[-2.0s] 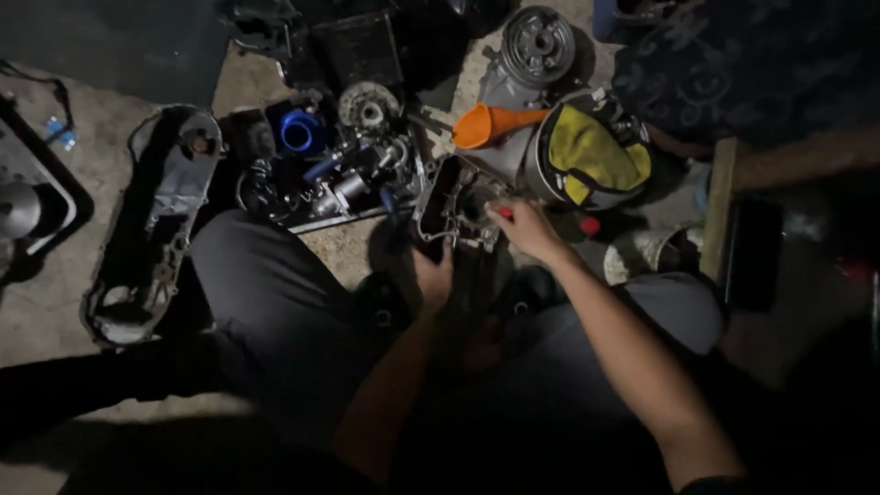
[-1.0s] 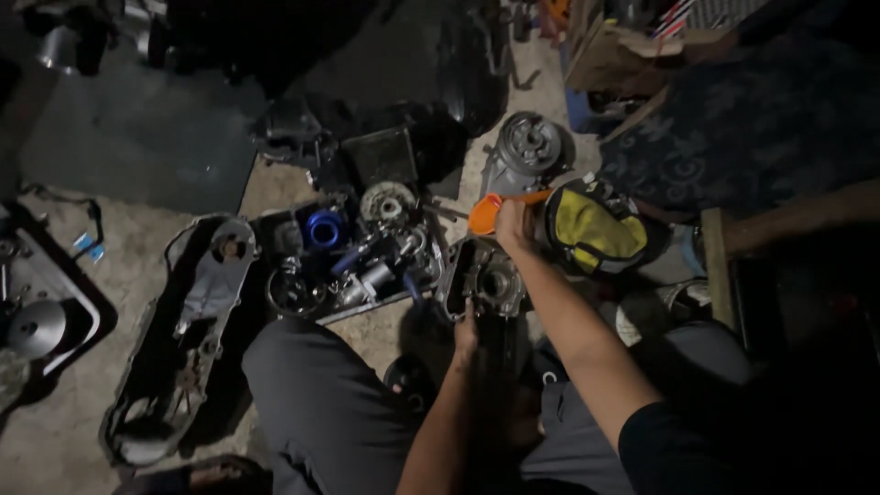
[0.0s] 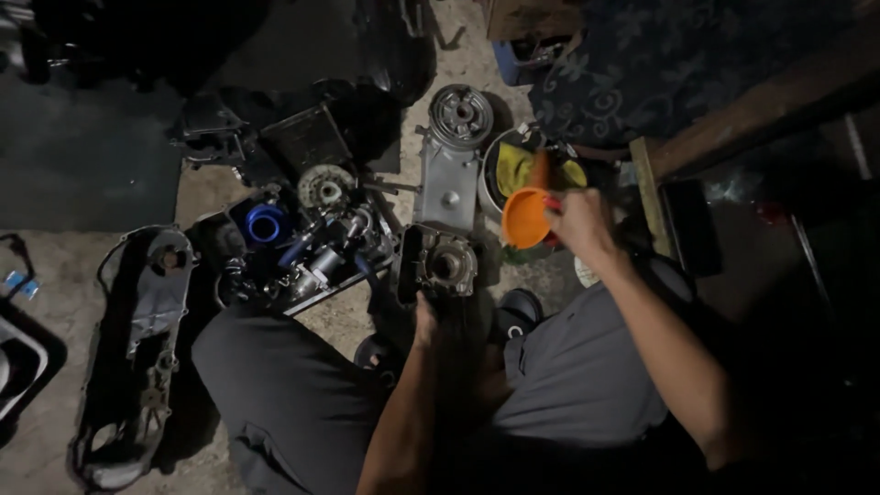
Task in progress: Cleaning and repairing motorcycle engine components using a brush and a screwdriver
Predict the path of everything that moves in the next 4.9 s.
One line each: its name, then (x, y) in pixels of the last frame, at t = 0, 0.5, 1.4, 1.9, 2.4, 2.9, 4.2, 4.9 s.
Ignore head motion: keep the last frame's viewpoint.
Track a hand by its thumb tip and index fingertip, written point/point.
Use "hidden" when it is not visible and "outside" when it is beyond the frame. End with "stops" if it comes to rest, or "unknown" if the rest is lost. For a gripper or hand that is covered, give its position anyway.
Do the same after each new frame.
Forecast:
red-handled brush: (551, 203) (563, 161) (523, 210) (554, 163) (476, 146) (453, 101) (493, 79) (461, 85)
orange plastic funnel: (529, 214) (552, 168) stops
plastic bottle with red cap: (524, 252) (524, 252) (522, 241) (482, 200) (462, 181) (453, 130) (500, 109) (468, 114)
left hand: (415, 274)/(429, 286) (405, 289)/(420, 296) (421, 300)/(424, 302) (471, 262)/(443, 214) (459, 261)/(437, 253) (461, 258)/(452, 260) (457, 265)/(449, 263) (461, 259)/(452, 260)
right hand: (543, 211)/(559, 215) (574, 167)/(578, 176) (522, 232)/(539, 221) (511, 171)/(518, 173) (442, 164)/(471, 165) (437, 128)/(467, 114) (473, 109)/(504, 90) (441, 116)/(472, 98)

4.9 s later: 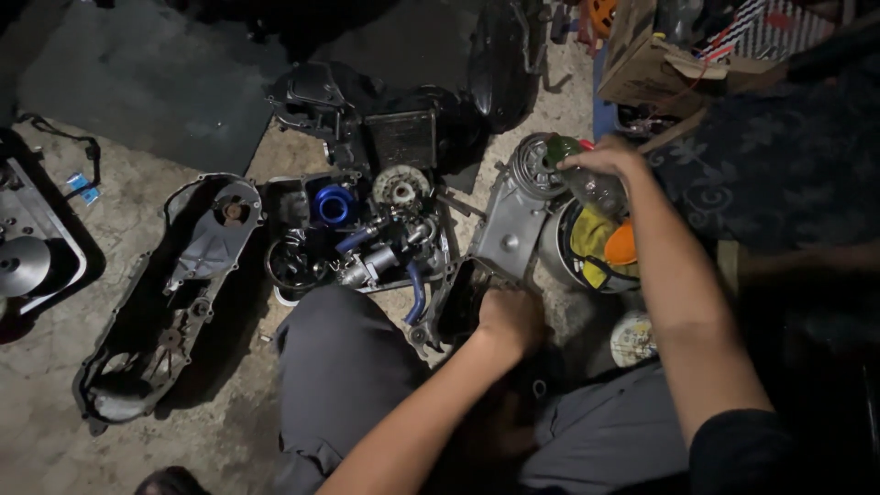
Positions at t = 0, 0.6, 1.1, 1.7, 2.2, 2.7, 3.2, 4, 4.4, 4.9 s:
red-handled brush: (587, 146) (629, 264) (616, 321) (588, 286) (644, 226) (572, 145) (555, 156) (565, 152) (558, 157) (558, 161)
plastic bottle with red cap: (588, 179) (590, 268) (580, 340) (573, 322) (563, 315) stops
left hand: (534, 320)/(520, 315) (530, 315)/(537, 259) (531, 346)/(532, 294) (436, 323)/(436, 310) (436, 318)/(436, 318) (435, 315)/(436, 310) (433, 321)/(434, 320) (436, 309)/(431, 285) stops
right hand: (557, 168)/(590, 161) (567, 293)/(589, 267) (584, 323)/(590, 309) (579, 324)/(590, 304) (638, 228)/(643, 242) (564, 147)/(563, 150) (550, 155)/(554, 164) (557, 149)/(561, 166) (553, 160)/(558, 174) (556, 160)/(558, 170)

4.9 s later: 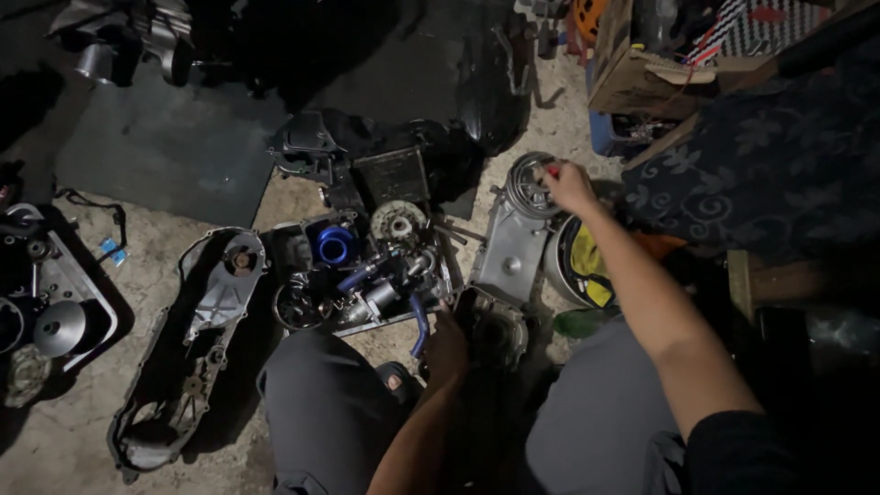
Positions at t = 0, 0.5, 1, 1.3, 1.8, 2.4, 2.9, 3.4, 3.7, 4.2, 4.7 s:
red-handled brush: (549, 172) (546, 172) (542, 175) (557, 163) (551, 163) (544, 173) (575, 154) (548, 157) (549, 161) (555, 162) (576, 170)
right hand: (546, 171)/(550, 180) (543, 172)/(547, 181) (536, 176)/(543, 187) (545, 161)/(550, 175) (542, 158)/(542, 173) (536, 175)/(543, 186) (570, 149)/(573, 160) (541, 152)/(542, 164) (545, 154)/(548, 166) (557, 159)/(560, 166) (574, 165)/(575, 169)

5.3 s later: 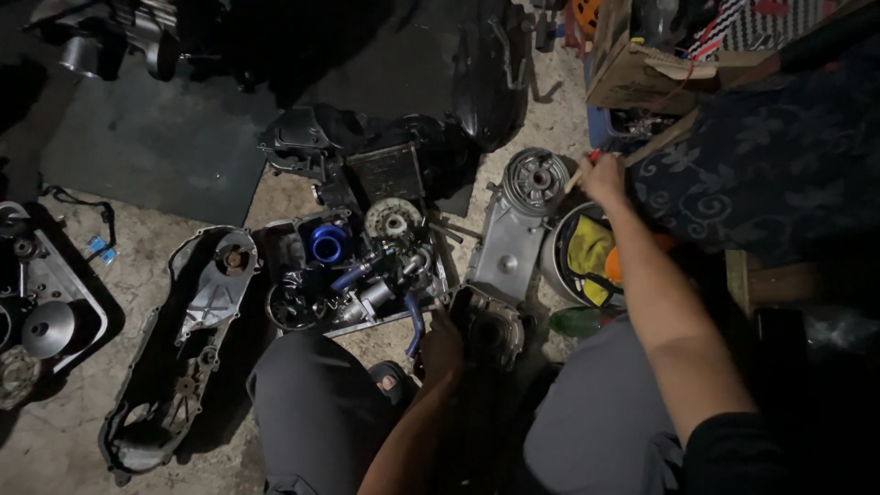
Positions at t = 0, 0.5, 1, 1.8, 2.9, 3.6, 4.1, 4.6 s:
red-handled brush: (584, 168) (583, 160) (584, 172) (583, 170) (568, 159) (548, 156) stops
right hand: (578, 159)/(580, 172) (578, 155)/(586, 169) (582, 160)/(586, 174) (578, 160)/(580, 175) (566, 151)/(571, 162) (542, 149)/(544, 162) (538, 155)/(543, 171) (540, 153)/(546, 170)

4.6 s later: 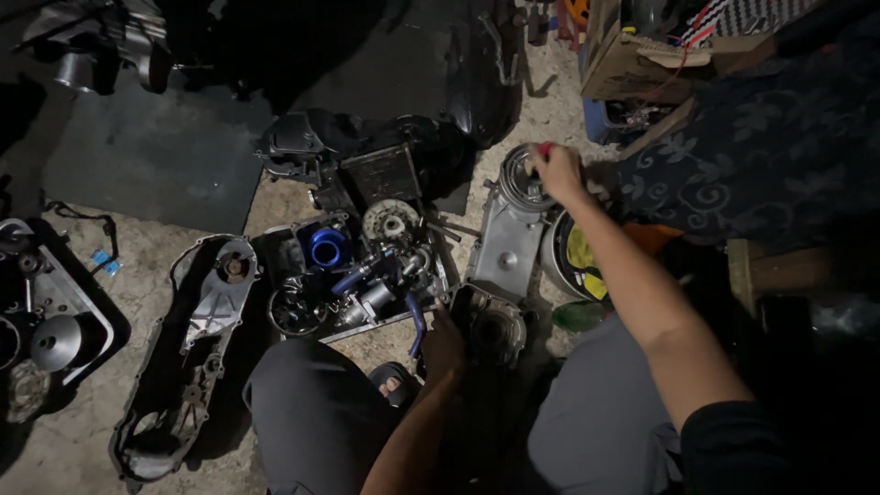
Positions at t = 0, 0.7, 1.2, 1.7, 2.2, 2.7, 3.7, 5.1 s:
red-handled brush: (540, 153) (541, 164) (536, 169) (580, 153) (571, 138) (532, 131) (581, 145) (589, 147)
right hand: (532, 148)/(540, 165) (533, 166)/(541, 176) (530, 176)/(539, 182) (573, 153)/(578, 164) (567, 133)/(568, 144) (523, 130)/(525, 135) (573, 145)/(574, 146) (581, 147)/(583, 150)

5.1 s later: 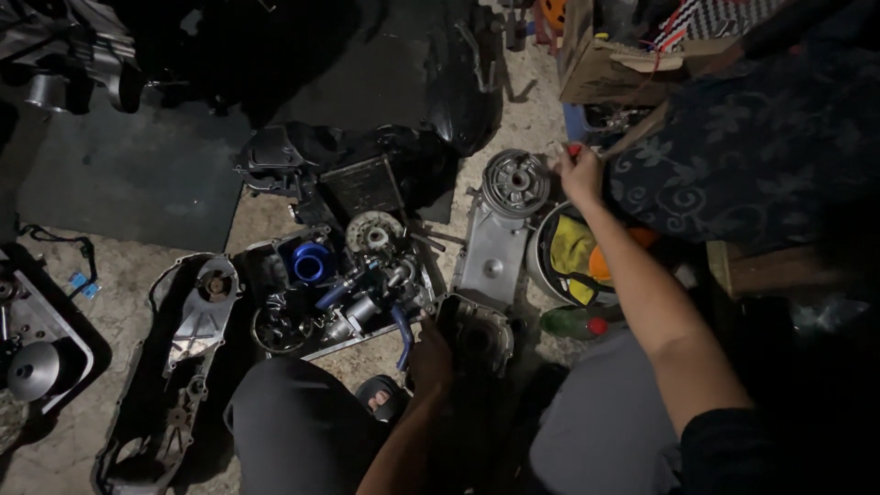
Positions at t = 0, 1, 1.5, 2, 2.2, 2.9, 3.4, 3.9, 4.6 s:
red-handled brush: (569, 150) (569, 145) (562, 156) (554, 170) (542, 153) (539, 177) (560, 171) (569, 169) (556, 147)
left hand: (430, 340)/(422, 318) (433, 339)/(430, 341) (431, 338)/(426, 330) (432, 335)/(424, 318) (430, 337)/(424, 314) (434, 337)/(428, 326) (435, 337)/(426, 321) stops
right hand: (562, 150)/(563, 154) (559, 147)/(558, 153) (554, 159)/(556, 161) (558, 154)/(558, 166) (532, 149)/(531, 155) (531, 182)/(536, 186) (553, 177)/(552, 174) (553, 179)/(563, 177) (547, 153)/(547, 146)

